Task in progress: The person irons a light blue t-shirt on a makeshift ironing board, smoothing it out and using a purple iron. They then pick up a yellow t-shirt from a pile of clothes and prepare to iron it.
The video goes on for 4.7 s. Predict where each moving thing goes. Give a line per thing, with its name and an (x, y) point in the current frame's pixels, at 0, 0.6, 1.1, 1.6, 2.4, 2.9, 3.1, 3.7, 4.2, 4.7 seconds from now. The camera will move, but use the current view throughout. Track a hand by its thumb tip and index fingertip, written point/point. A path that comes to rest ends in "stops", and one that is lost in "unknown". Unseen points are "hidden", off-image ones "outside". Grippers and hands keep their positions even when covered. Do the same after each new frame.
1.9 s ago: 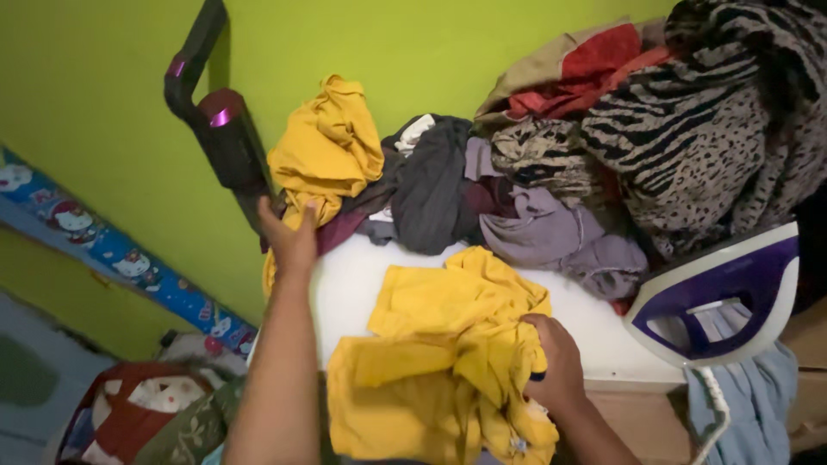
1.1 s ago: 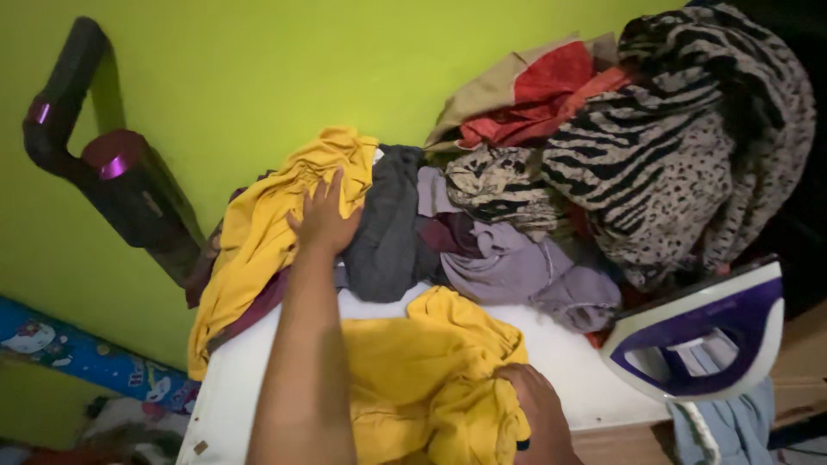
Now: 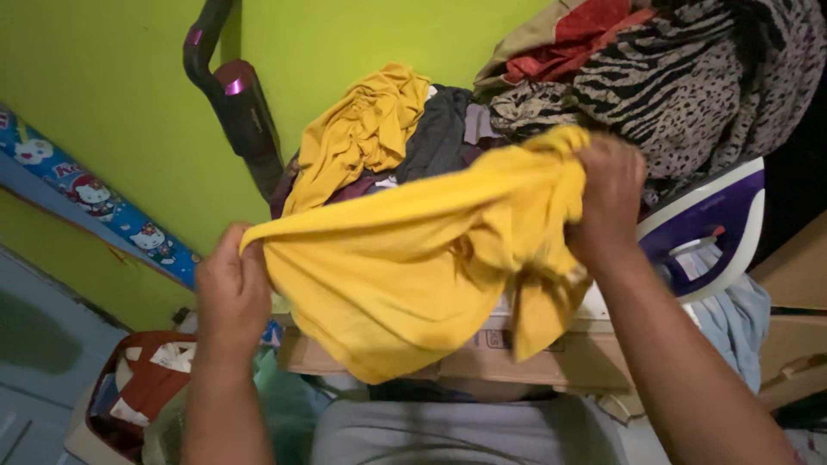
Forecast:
yellow shirt with navy collar: (426, 252) (448, 268) (471, 304) (487, 328) (478, 373) (474, 383) (489, 398) (485, 395) (479, 390) (456, 382)
left hand: (260, 245)/(270, 244) (354, 330)/(340, 287) (398, 325)/(389, 307) (441, 398)/(441, 353) (416, 345)/(426, 314) (429, 365)/(428, 342) (436, 398)/(429, 353) (439, 393)/(452, 350) (430, 407)/(466, 359) (427, 367)/(451, 346)
right hand: (552, 189)/(567, 148) (424, 341)/(422, 324) (497, 401)/(495, 388) (514, 384)/(503, 358) (553, 303)/(546, 304) (501, 384)/(491, 338) (515, 360)/(499, 335) (533, 346)/(530, 328) (507, 349)/(510, 326) (505, 382)/(499, 353)

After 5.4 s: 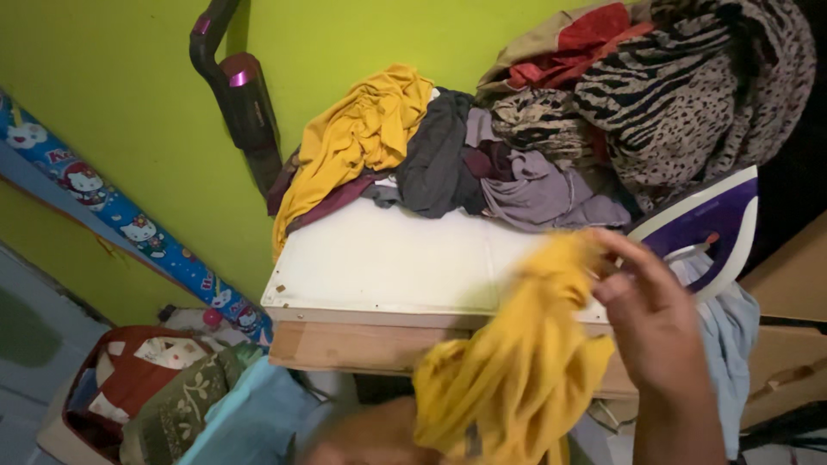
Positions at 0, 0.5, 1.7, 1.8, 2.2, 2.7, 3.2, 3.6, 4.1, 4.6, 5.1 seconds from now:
yellow shirt with navy collar: (517, 368) (430, 390) (481, 351) (456, 349) (399, 335) (452, 340) (442, 352) (455, 349) (447, 368) (464, 359) (470, 369)
left hand: (442, 424)/(469, 400) (374, 383)/(435, 367) (390, 351)/(420, 331) (370, 323)/(400, 307) (352, 292)/(383, 266) (433, 344)/(446, 327) (381, 324)/(393, 309) (388, 342)/(385, 321) (383, 344)/(403, 313) (406, 349)/(411, 321) (430, 375)/(431, 338)
right hand: (601, 283)/(603, 251) (480, 441)/(484, 391) (630, 242)/(618, 241) (595, 253)/(600, 244) (475, 359)/(471, 352) (558, 285)/(522, 273) (547, 318)/(544, 307) (606, 332)/(584, 310) (525, 350)/(518, 336) (563, 336)/(543, 323) (582, 329)/(559, 320)

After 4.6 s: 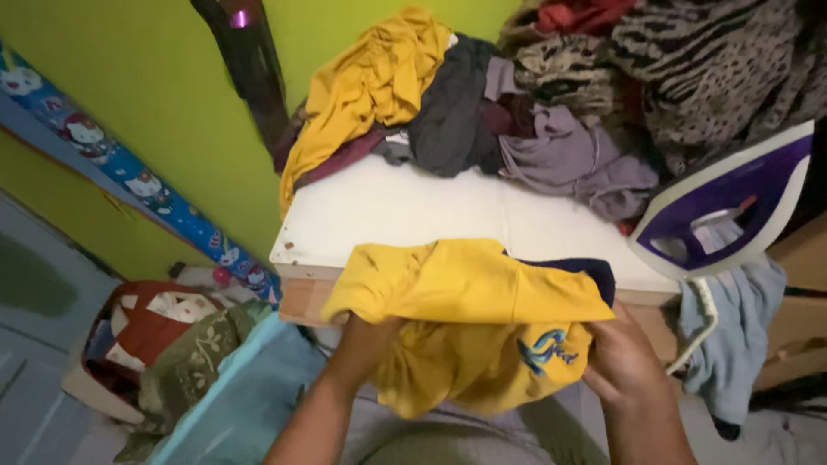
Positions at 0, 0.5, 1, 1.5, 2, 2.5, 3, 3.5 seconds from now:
yellow shirt with navy collar: (472, 320) (478, 331) (469, 344) (451, 358) (441, 357) (452, 335) (475, 316) (450, 298)
left hand: (412, 309)/(418, 280) (437, 336)/(439, 299) (425, 364)/(443, 335) (395, 369)/(431, 350) (402, 364)/(440, 346) (376, 321)/(403, 302) (339, 308)/(365, 283) (247, 259)/(285, 240)
right hand: (577, 301)/(556, 287) (597, 294)/(573, 284) (545, 301)/(543, 285) (501, 323)/(509, 297) (500, 359)/(480, 325) (638, 325)/(608, 300) (826, 298)/(811, 294) (798, 271)/(824, 266)

